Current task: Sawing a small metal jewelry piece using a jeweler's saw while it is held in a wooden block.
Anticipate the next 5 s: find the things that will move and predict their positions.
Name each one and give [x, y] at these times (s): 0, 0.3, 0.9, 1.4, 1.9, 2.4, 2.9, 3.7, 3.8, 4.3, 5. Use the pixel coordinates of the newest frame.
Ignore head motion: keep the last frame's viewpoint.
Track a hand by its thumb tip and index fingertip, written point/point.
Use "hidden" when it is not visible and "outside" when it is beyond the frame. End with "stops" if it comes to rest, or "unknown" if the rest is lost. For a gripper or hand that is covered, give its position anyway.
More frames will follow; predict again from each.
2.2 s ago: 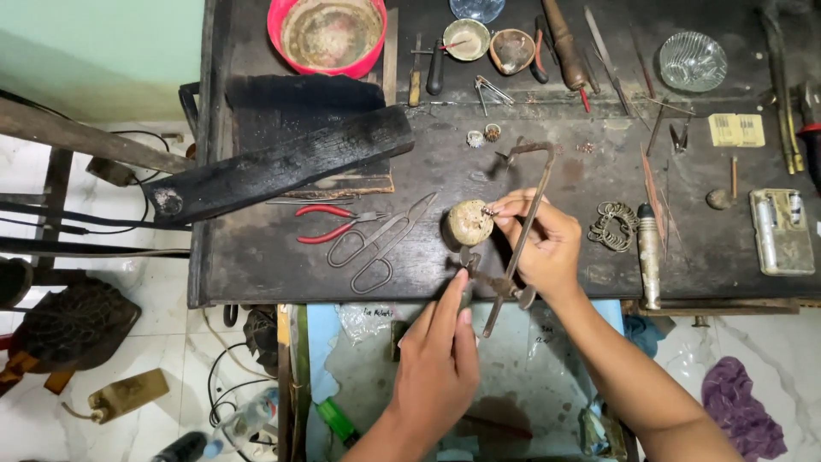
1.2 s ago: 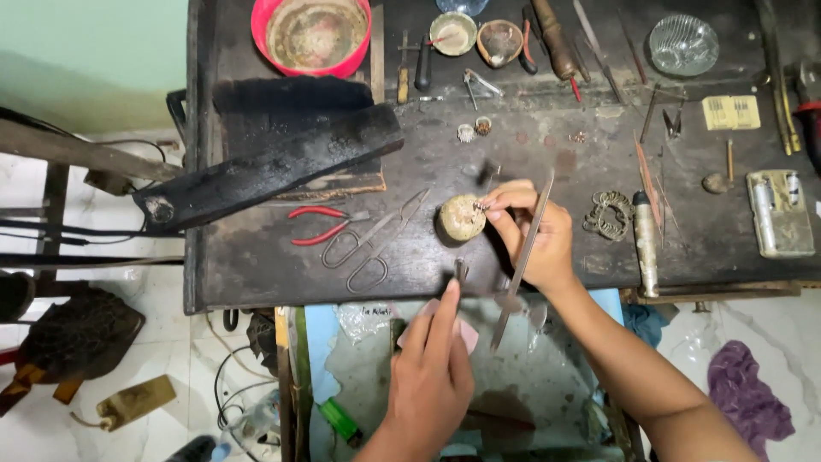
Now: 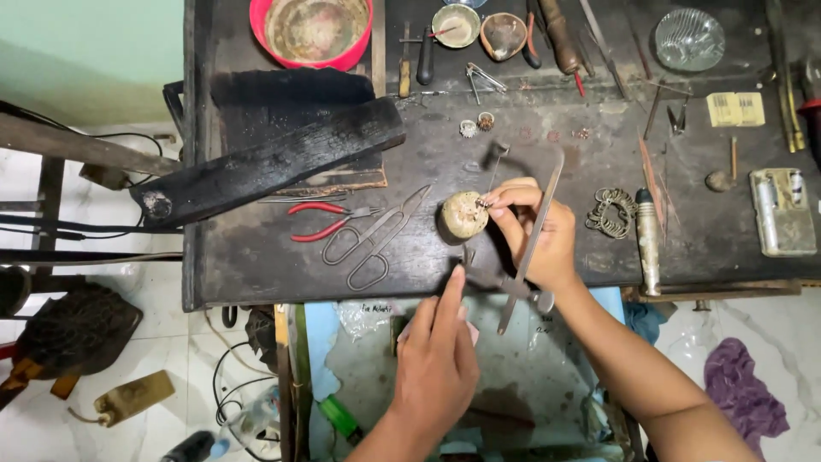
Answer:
metal jeweler's saw: [526, 254] [527, 255] [526, 258] [518, 275] [514, 268] [441, 252] [412, 239] [509, 256] stops
left hand: [461, 317]/[458, 273] [463, 317]/[459, 273] [454, 330]/[454, 285] [446, 349]/[447, 307] [451, 329]/[450, 287] [440, 336]/[436, 301] [435, 322]/[445, 287] [448, 328]/[445, 287] [451, 325]/[447, 286] [452, 321]/[449, 281] [450, 318]/[448, 280]

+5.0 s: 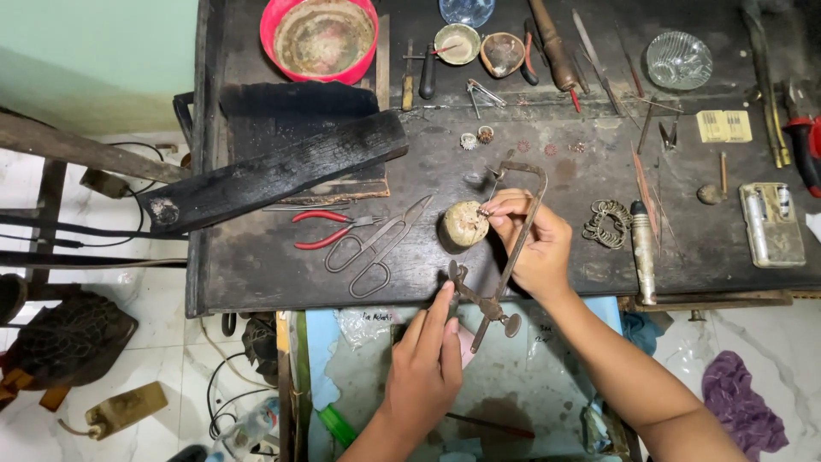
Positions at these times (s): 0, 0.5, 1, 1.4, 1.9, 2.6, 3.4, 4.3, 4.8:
metal jeweler's saw: [509, 264] [524, 263] [526, 248] [522, 241] [520, 251] [515, 277] [521, 274] [522, 275] [529, 255]
left hand: [451, 324]/[449, 287] [458, 327]/[456, 290] [462, 312]/[463, 272] [464, 307]/[465, 265] [459, 312]/[458, 273] [446, 350]/[447, 310] [452, 341]/[454, 298] [449, 340]/[454, 299] [460, 315]/[461, 276]

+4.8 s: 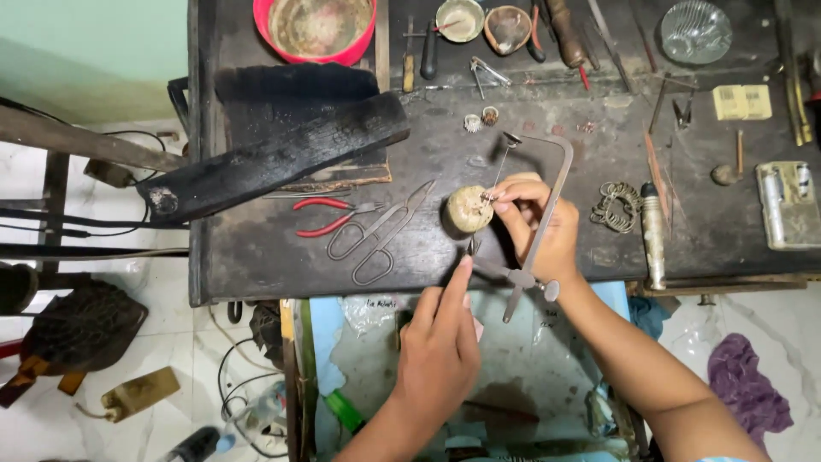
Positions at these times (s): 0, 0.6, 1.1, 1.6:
metal jeweler's saw: [536, 240] [515, 264] [433, 240] [417, 229]
left hand: [465, 302]/[466, 262] [451, 328]/[453, 285] [441, 320]/[449, 288] [440, 308]/[448, 275]

